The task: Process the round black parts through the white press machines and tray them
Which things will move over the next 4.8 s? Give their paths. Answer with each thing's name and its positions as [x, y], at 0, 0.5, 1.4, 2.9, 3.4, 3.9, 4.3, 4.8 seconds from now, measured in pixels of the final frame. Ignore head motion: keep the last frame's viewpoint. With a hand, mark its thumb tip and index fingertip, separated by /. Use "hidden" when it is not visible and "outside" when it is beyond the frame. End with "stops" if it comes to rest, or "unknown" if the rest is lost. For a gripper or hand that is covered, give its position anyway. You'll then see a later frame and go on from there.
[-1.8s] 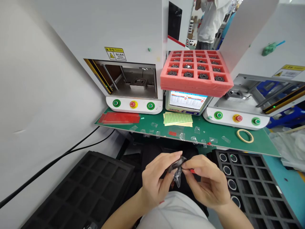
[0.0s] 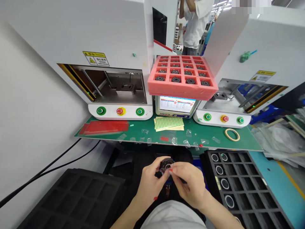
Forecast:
round black part: [166, 166] [162, 158] [165, 174] [175, 188] [175, 189] [166, 171] [161, 171] [164, 174]
clear plastic film: [168, 170] [194, 131] [189, 134] stops
small red sticker: [155, 198] [149, 181] [135, 203] [146, 227] [146, 228] [133, 207] [134, 204] [147, 215]
left hand: [169, 168]/[171, 161] [167, 158]/[165, 158] [168, 188]/[171, 161] [178, 204]/[176, 174] [178, 203]/[177, 173] [165, 184]/[170, 155] [157, 166]/[165, 171] [165, 170]/[172, 173]
right hand: [176, 172]/[171, 172] [195, 128]/[200, 128] [187, 165]/[190, 169] [177, 196]/[182, 197] [177, 195]/[182, 197] [190, 173]/[188, 169] [195, 173]/[197, 170] [180, 176]/[182, 166]

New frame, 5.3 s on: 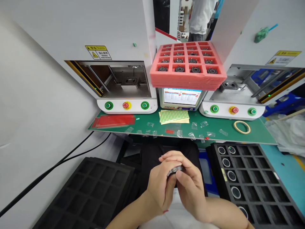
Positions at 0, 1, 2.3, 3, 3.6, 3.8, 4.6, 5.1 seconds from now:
round black part: [175, 170] [173, 183] [174, 171] [186, 123] [189, 125] stops
small red sticker: [165, 211] [136, 201] [146, 181] [151, 150] [157, 170] [158, 173] hidden hidden
left hand: [175, 176]/[182, 164] [171, 168]/[180, 179] [173, 159]/[178, 169] [152, 127]/[155, 147] [149, 147]/[155, 162] [153, 151]/[157, 165] [108, 162]/[120, 175] outside
right hand: [177, 169]/[167, 161] [173, 200]/[188, 171] [170, 187]/[181, 171] [182, 123]/[182, 119] [158, 169]/[157, 167] [159, 173]/[158, 172] [182, 167]/[185, 167] [176, 169]/[176, 168]

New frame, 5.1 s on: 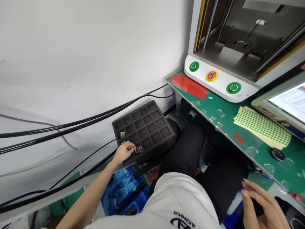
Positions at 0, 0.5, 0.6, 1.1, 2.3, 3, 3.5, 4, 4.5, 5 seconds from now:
round black part with silver rim: [138, 149] [138, 149] [138, 149] [138, 149] [138, 149] [138, 149] [138, 149] [137, 146] [184, 152] [277, 222]
clear plastic film: [138, 148] [139, 148] [140, 148] [144, 139] [212, 104] [213, 109] [212, 106] stops
left hand: [136, 147]/[135, 147] [142, 145]/[140, 146] [143, 146]/[140, 147] [148, 133]/[145, 135] [218, 104]/[214, 102] [217, 115]/[218, 108] [134, 136]/[134, 136] [140, 148]/[135, 146] [183, 152]/[185, 149] outside/[304, 215]
right hand: [240, 192]/[241, 191] [240, 196]/[240, 195] [240, 197]/[239, 195] [237, 197]/[236, 195] [241, 197]/[235, 195] [237, 196]/[229, 191] [231, 197]/[226, 192] [224, 189]/[221, 184] [228, 190]/[227, 189] [283, 226]/[282, 214]

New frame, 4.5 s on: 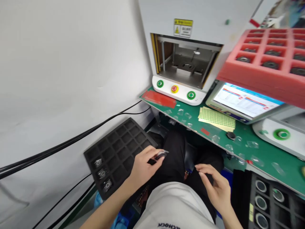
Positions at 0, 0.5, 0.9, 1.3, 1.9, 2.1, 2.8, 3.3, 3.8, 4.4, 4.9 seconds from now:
round black part with silver rim: [161, 155] [224, 176] [235, 176] [246, 186] [246, 187] [244, 187] [258, 173] [263, 194] [272, 207] [300, 227] [296, 227]
small red sticker: hidden hidden hidden hidden [234, 194] [232, 194] [235, 176] [237, 164] hidden hidden hidden
left hand: [161, 155]/[163, 153] [219, 188]/[227, 162] [217, 184]/[227, 162] [224, 194]/[241, 176] [229, 196]/[242, 178] [229, 195]/[244, 178] unknown
right hand: [202, 174]/[200, 174] [223, 176]/[228, 172] [234, 178]/[234, 180] [236, 194]/[236, 198] [230, 189]/[236, 197] [230, 189]/[235, 198] [241, 182]/[228, 163] [283, 199]/[270, 192] [276, 202]/[271, 188] [267, 207]/[254, 180] [271, 204]/[262, 195]

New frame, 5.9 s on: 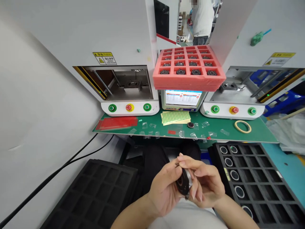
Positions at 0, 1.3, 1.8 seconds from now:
round black part: [191, 125] [191, 122] [189, 144]
round black part with silver rim: [184, 181] [211, 143] [198, 163]
left hand: [183, 165]/[189, 177] [192, 119]/[193, 120] [195, 145]/[193, 147]
right hand: [188, 195]/[196, 175] [208, 147]/[216, 142] [201, 171]/[201, 164]

